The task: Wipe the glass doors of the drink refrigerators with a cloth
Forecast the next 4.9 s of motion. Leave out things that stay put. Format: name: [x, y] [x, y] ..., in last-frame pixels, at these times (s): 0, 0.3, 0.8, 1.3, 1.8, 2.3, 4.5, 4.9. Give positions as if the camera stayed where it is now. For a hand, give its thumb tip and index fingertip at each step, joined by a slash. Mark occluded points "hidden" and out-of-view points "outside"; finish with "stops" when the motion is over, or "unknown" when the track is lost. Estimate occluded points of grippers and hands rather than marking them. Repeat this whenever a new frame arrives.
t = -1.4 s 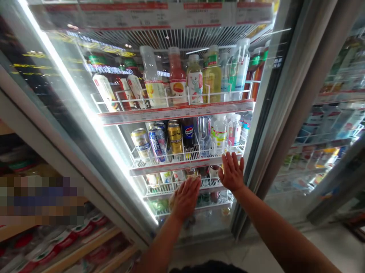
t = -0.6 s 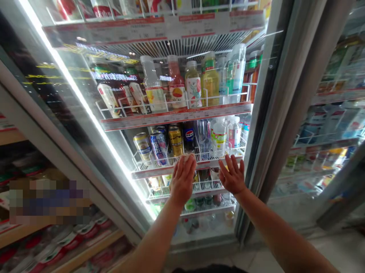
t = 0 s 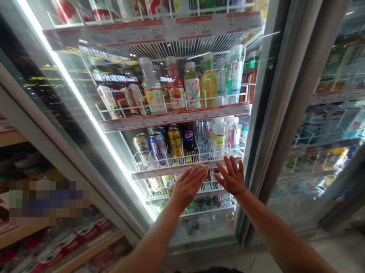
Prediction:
beige cleaning cloth: [197, 171] [176, 158] [165, 158] [174, 167] [171, 160] [179, 160] [200, 143] [191, 145]
left hand: [196, 181]/[208, 172] [181, 171]/[190, 160] [172, 172]/[177, 160] [176, 177]/[184, 166] [174, 171]/[179, 160] [178, 172]/[185, 161] unknown
right hand: [214, 173]/[215, 162] [214, 173]/[215, 162] [215, 173]/[216, 162] [216, 173]/[217, 162] [215, 171]/[214, 160] [215, 171]/[215, 160] [199, 160]/[193, 149] [192, 160]/[186, 152]

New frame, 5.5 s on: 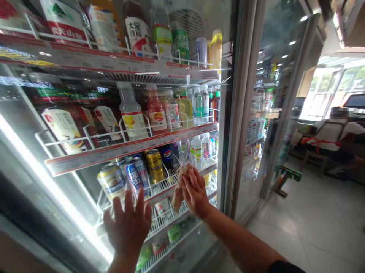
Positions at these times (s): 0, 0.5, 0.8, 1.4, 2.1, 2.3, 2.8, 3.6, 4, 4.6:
beige cleaning cloth: [183, 180] [193, 165] [202, 165] [216, 158] [185, 161] [174, 163] [140, 164] [175, 158] [197, 160] [213, 144]
right hand: [186, 184]/[185, 172] [196, 174]/[194, 163] [203, 171]/[203, 159] [216, 163]/[219, 152] [186, 177]/[183, 167] [178, 178]/[172, 167] [152, 186]/[137, 176] [181, 170]/[173, 161] [198, 173]/[195, 163] [213, 154]/[214, 143]

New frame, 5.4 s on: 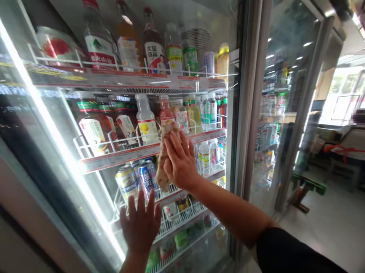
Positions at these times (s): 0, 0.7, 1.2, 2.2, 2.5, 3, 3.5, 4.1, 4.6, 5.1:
beige cleaning cloth: [168, 146] [174, 124] [147, 164] [129, 133] [160, 146] [211, 149] [198, 169] [160, 198] [167, 220] [162, 222]
right hand: [166, 159]/[165, 139] [159, 148]/[153, 134] [153, 185]/[141, 175] [143, 156]/[124, 143] [169, 160]/[156, 148] [208, 165]/[208, 155] [198, 183]/[195, 172] [170, 213]/[167, 196] [214, 178]/[217, 165] [214, 180]/[217, 168]

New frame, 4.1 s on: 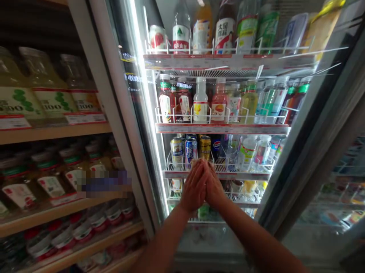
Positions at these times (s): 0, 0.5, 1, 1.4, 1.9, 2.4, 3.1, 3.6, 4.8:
beige cleaning cloth: [198, 165] [199, 185] [195, 185] [199, 191] [193, 184] [200, 185] [171, 143] [165, 126] [166, 77]
left hand: [204, 187]/[208, 173] [200, 185]/[205, 177] [195, 186]/[192, 175] [201, 191]/[194, 180] [195, 189]/[199, 180] [199, 189]/[203, 180] [176, 153]/[175, 140] [169, 135]/[166, 117] [168, 89]/[176, 66]
right hand: [203, 181]/[205, 166] [252, 173]/[262, 162] [252, 176]/[260, 165] [252, 176]/[260, 165] [252, 176]/[260, 165] [252, 176]/[260, 165] [252, 176]/[260, 166] [224, 151]/[232, 135] [226, 152]/[235, 137]

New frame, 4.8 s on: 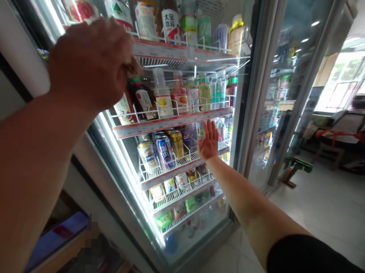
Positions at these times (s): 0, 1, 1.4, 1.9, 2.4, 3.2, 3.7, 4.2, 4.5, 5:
beige cleaning cloth: [127, 61] [121, 60] [183, 73] [195, 69] [180, 79] [197, 73] [202, 62] [193, 85] [210, 77] [193, 92]
left hand: [134, 75]/[137, 49] [140, 82]/[115, 22] [142, 82]/[144, 52] [146, 78]/[128, 35] [146, 79]/[130, 39] [145, 79]/[128, 41] [143, 79]/[127, 42] [144, 79]/[129, 42] [144, 79]/[128, 42] [141, 81]/[125, 43]
right hand: [201, 137]/[206, 121] [135, 72]/[116, 58] [185, 85]/[173, 71] [191, 88]/[180, 67] [186, 97]/[172, 81] [201, 92]/[192, 70] [200, 88]/[195, 60] [200, 102]/[191, 83] [208, 93]/[205, 68] [203, 103]/[192, 86]

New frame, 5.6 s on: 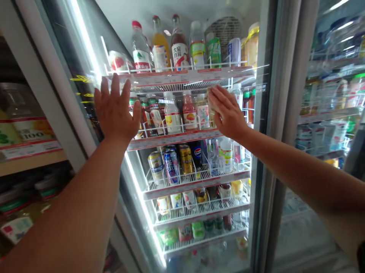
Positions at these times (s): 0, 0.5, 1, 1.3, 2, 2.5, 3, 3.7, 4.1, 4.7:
beige cleaning cloth: [213, 101] [228, 122] [228, 107] [179, 113] [199, 148] [212, 150] [244, 127] outside [347, 79] [360, 50]
left hand: [140, 106]/[127, 81] [140, 107]/[128, 82] [158, 151]/[155, 134] [162, 164]/[156, 149] [163, 165]/[156, 148] [164, 167]/[156, 148] [220, 154]/[216, 130] [306, 112]/[324, 93] [305, 115]/[320, 95] [303, 115]/[317, 96]
right hand: [217, 113]/[208, 93] [237, 131]/[227, 119] [228, 124]/[225, 105] [190, 129]/[173, 112] [209, 158]/[192, 150] [222, 159]/[205, 154] [259, 132]/[240, 128] [356, 97]/outside [345, 91]/[350, 76] [349, 70]/[349, 53]

